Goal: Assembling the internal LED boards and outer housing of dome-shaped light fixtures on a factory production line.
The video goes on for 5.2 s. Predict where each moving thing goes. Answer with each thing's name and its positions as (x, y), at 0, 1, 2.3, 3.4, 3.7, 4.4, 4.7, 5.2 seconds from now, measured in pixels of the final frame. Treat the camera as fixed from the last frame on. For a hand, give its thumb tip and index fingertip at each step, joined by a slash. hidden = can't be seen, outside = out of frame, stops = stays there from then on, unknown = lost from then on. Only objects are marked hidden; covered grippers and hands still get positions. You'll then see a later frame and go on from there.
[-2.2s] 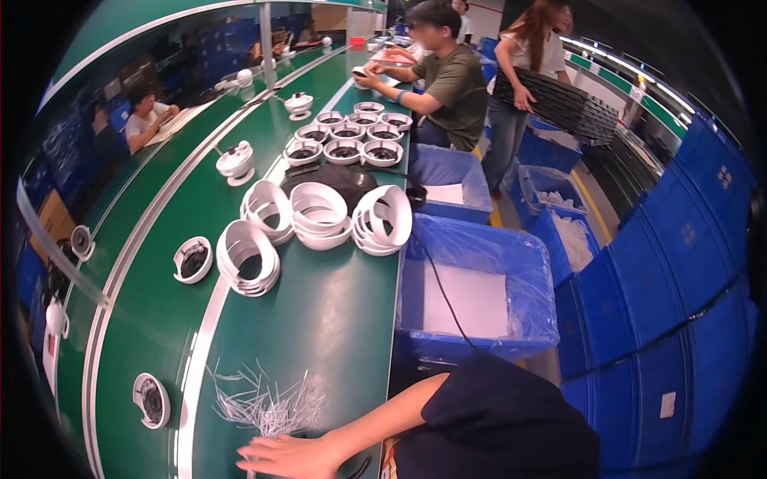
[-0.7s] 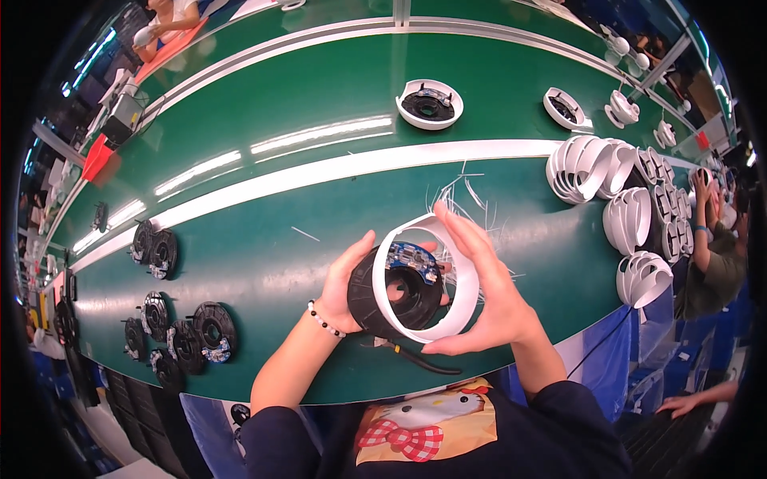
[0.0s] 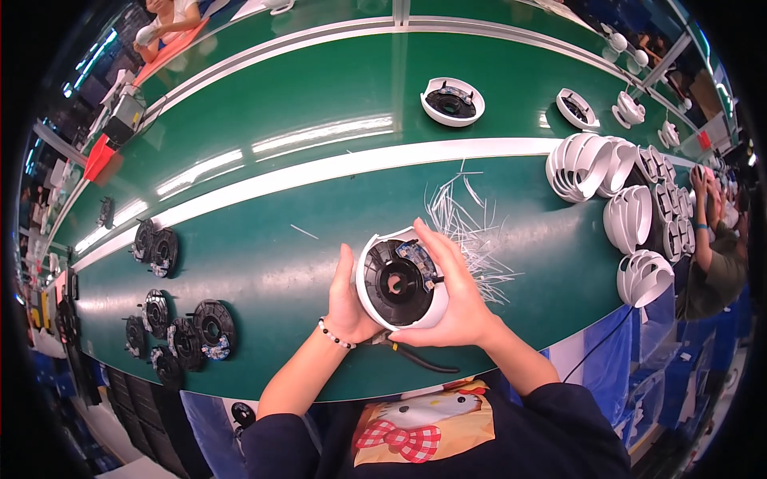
white ring housing: (401, 280) (360, 203) (378, 110) stops
black LED board disc: (399, 281) (357, 206) (378, 111) stops
white ring housing: (586, 166) (586, 166) (417, 312) (405, 260) (384, 276) (366, 287) (360, 279) (306, 139)
black LED board disc: (213, 328) (213, 328) (227, 323) (335, 257) (367, 278) (366, 287) (359, 278) (305, 139)
left hand: (339, 241)/(406, 240) (325, 188)/(350, 180) (232, 312)/(202, 296) (325, 269)/(303, 243) (306, 267)/(370, 241) (285, 266)/(360, 245) (315, 273)/(355, 241) (275, 131)/(294, 130)
right hand: (400, 332)/(424, 226) (397, 309)/(440, 230) (437, 283)/(432, 277) (391, 322)/(439, 208) (378, 335)/(410, 220) (371, 339)/(379, 233) (354, 327)/(385, 231) (576, 170)/(585, 148)

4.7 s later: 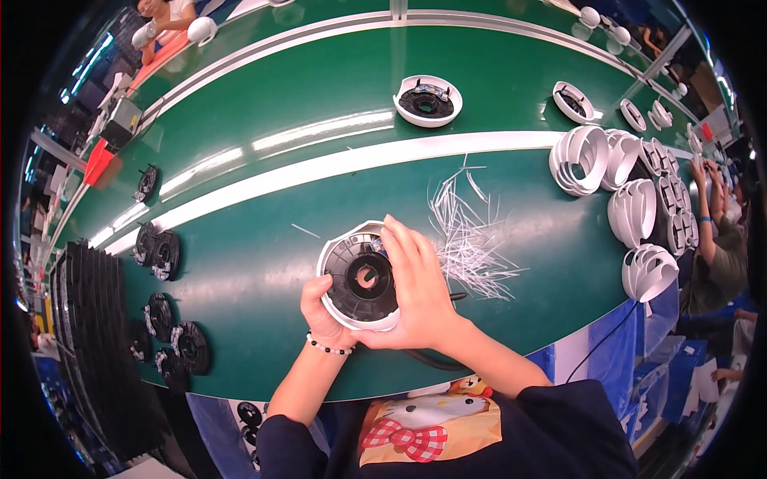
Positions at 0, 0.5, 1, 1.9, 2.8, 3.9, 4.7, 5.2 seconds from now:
white ring housing: (366, 277) (350, 118) (540, 97) stops
black LED board disc: (364, 277) (352, 118) (540, 97) stops
white ring housing: (582, 159) (582, 159) (592, 162) (425, 314) (425, 275) (370, 295) (408, 237) (387, 119)
black LED board disc: (165, 254) (165, 254) (165, 254) hidden (358, 281) (370, 293) (401, 241) (384, 118)
left hand: (320, 273)/(360, 239) (276, 129)/(295, 127) (194, 192)/(188, 180) (226, 262)/(212, 242) (337, 275)/(327, 259) (300, 281)/(370, 248) (374, 190)/(416, 189) (335, 116)/(359, 113)
right hand: (360, 325)/(390, 228) (582, 163)/(590, 141) (619, 137)/(614, 126) (427, 293)/(431, 286) (409, 330)/(459, 228) (375, 351)/(384, 246) (443, 264)/(438, 247) (471, 272)/(481, 230)

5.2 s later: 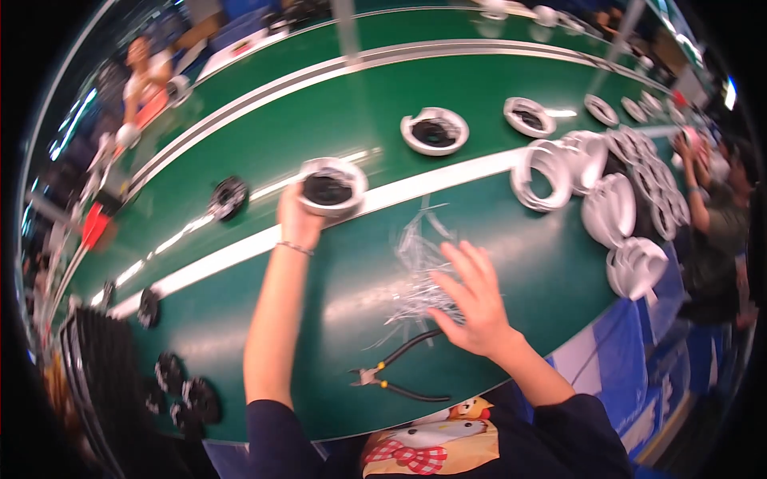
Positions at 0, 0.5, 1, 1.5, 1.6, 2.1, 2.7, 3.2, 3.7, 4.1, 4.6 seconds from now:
white ring housing: (331, 188) (366, 155) stops
black LED board disc: (327, 188) (366, 157) stops
white ring housing: (543, 175) (541, 177) (482, 195) (397, 342) (393, 341) (386, 338) (337, 332) (329, 345) (317, 342) (321, 325) (274, 189)
black LED board disc: (228, 198) (228, 198) (242, 197) (278, 221) (279, 251) (309, 305) (333, 330) (327, 344) (317, 341) (319, 326) (271, 191)
left hand: (298, 180)/(320, 172) (230, 174)/(226, 169) (245, 179)/(231, 166) (255, 221)/(248, 207) (255, 256)/(248, 242) (282, 317)/(275, 303) (271, 321)/(315, 295) (294, 322)/(321, 306) (275, 331)/(310, 307) (283, 312)/(315, 285) (245, 188)/(262, 180)
right hand: (437, 312)/(436, 274) (543, 145)/(532, 135) (523, 175)/(511, 153) (433, 336)/(421, 300) (415, 339)/(422, 294) (395, 376)/(380, 302) (343, 374)/(332, 289) (352, 381)/(309, 311) (341, 381)/(307, 302) (341, 373)/(324, 287) (463, 333)/(474, 297)

